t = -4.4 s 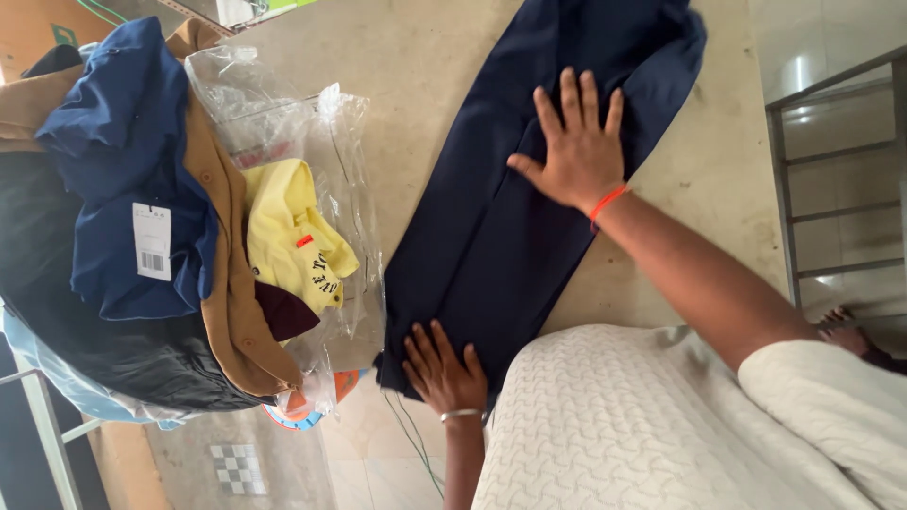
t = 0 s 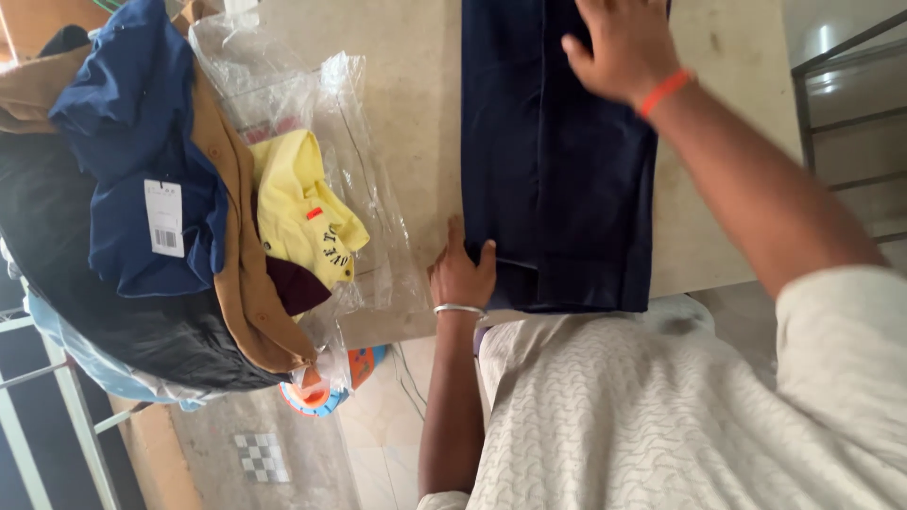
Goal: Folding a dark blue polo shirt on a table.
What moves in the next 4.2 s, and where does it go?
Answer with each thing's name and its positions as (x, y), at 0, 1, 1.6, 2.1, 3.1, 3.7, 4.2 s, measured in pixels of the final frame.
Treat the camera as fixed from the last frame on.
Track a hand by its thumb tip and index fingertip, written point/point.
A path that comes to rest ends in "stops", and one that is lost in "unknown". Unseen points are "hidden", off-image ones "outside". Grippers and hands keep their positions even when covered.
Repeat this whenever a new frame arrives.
dark navy polo shirt: (561, 120) (569, 106) (569, 106) (569, 106) (580, 137) (586, 128) (588, 115)
left hand: (489, 243)/(452, 214) (484, 302)/(512, 264) (513, 290)/(533, 279) (515, 287)/(533, 280) (528, 330)/(538, 311) (521, 230)/(521, 230) (525, 216)/(510, 176)

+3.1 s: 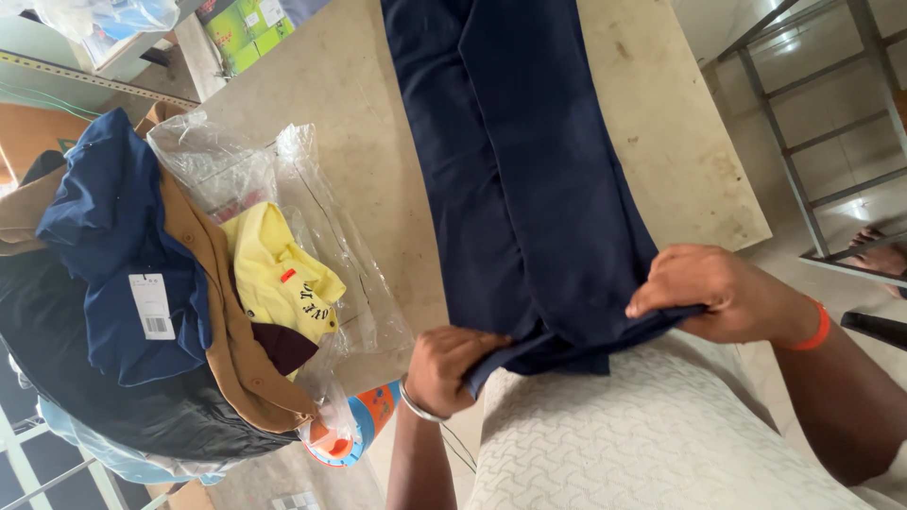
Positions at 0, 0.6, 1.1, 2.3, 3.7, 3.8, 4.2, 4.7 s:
dark navy polo shirt: (513, 163) (526, 146) (526, 134) (524, 103) (517, 131) stops
left hand: (496, 358)/(502, 338) (481, 256)/(483, 255) (484, 242)/(464, 205) (516, 188)/(488, 140) (527, 204)/(499, 162) (526, 209)/(498, 166) (495, 203)/(465, 170) (519, 180)/(502, 139)
right hand: (665, 315)/(637, 308) (625, 225)/(618, 203) (592, 183)/(574, 157) (567, 175)/(588, 114) (527, 203)/(532, 154) (528, 207)/(531, 158) (534, 212)/(534, 160) (532, 183)/(532, 136)

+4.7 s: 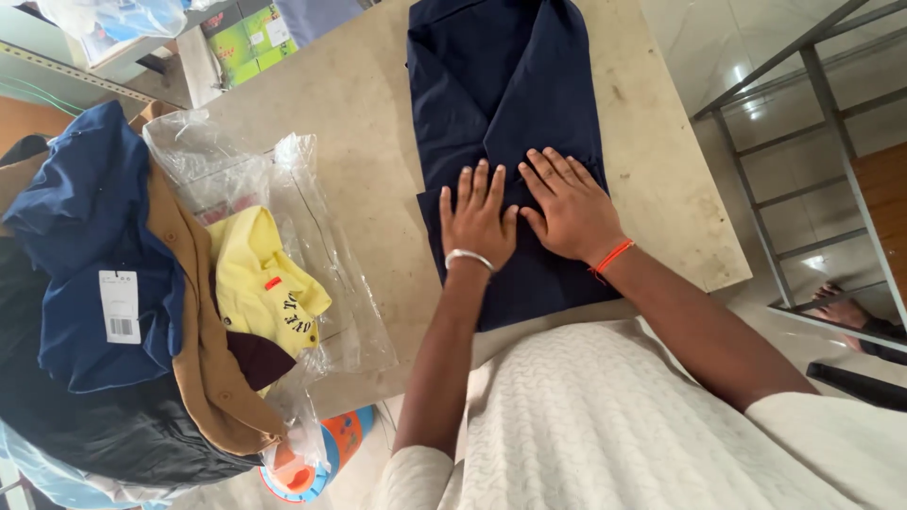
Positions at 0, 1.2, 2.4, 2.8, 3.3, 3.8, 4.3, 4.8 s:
left hand: (511, 207)/(496, 167) (493, 204)/(467, 170) (487, 237)/(445, 213) (492, 266)/(481, 249) (496, 264)/(472, 272) (479, 250)/(464, 238) (525, 223)/(501, 183) (518, 287)/(485, 235)
right hand: (524, 211)/(525, 165) (559, 183)/(565, 133) (601, 198)/(596, 176) (588, 189)/(579, 177) (584, 192)/(575, 173) (579, 189)/(592, 133) (535, 226)/(532, 183) (598, 293)/(588, 241)

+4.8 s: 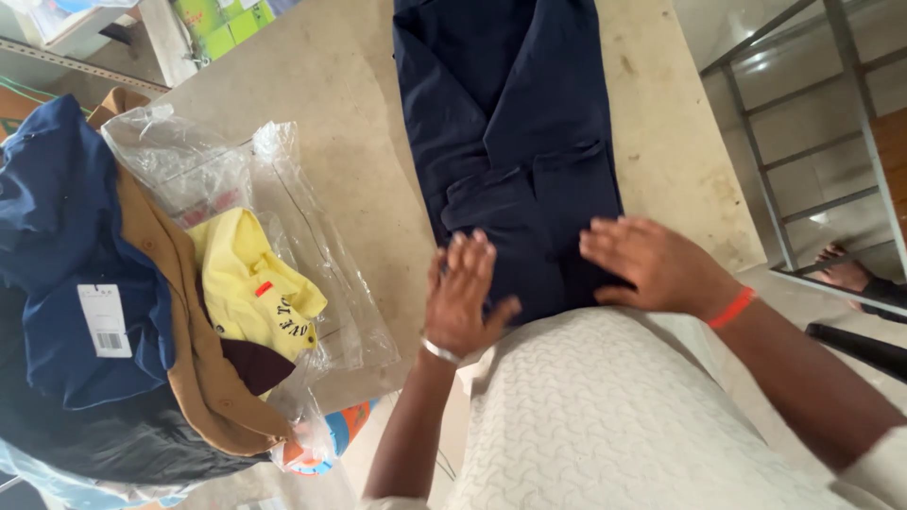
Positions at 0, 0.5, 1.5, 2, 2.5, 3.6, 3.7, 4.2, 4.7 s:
dark navy polo shirt: (510, 149) (512, 159) (514, 161) (511, 160) (513, 166) (520, 167) (523, 163) (509, 154) (509, 154)
left hand: (510, 287)/(472, 235) (495, 291)/(466, 278) (481, 294)/(463, 273) (509, 333)/(507, 295) (487, 331)/(492, 323) (411, 125)/(419, 110) (414, 117)/(416, 102) (470, 111)/(436, 66) (486, 151)/(437, 112)
right hand: (593, 291)/(581, 236) (607, 303)/(595, 263) (609, 307)/(596, 278) (614, 299)/(592, 280) (622, 310)/(599, 296) (542, 49)/(543, 7) (535, 46)/(540, 0) (487, 111)/(481, 52) (531, 132)/(538, 78)

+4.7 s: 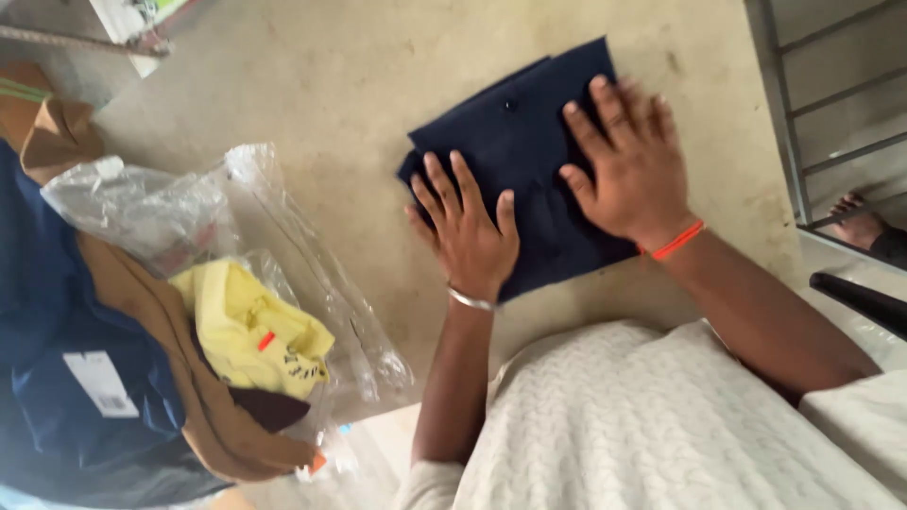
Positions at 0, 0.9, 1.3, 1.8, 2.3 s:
dark navy polo shirt: (531, 173) (531, 173) (556, 175) (544, 212) (545, 231)
left hand: (512, 198)/(456, 158) (381, 305)/(359, 281) (356, 330)/(336, 306) (469, 267)/(432, 247) (461, 285)/(450, 278)
right hand: (561, 175)/(568, 114) (561, 292)/(536, 263) (647, 160)/(634, 150) (650, 275)/(657, 279) (640, 213)/(645, 199)

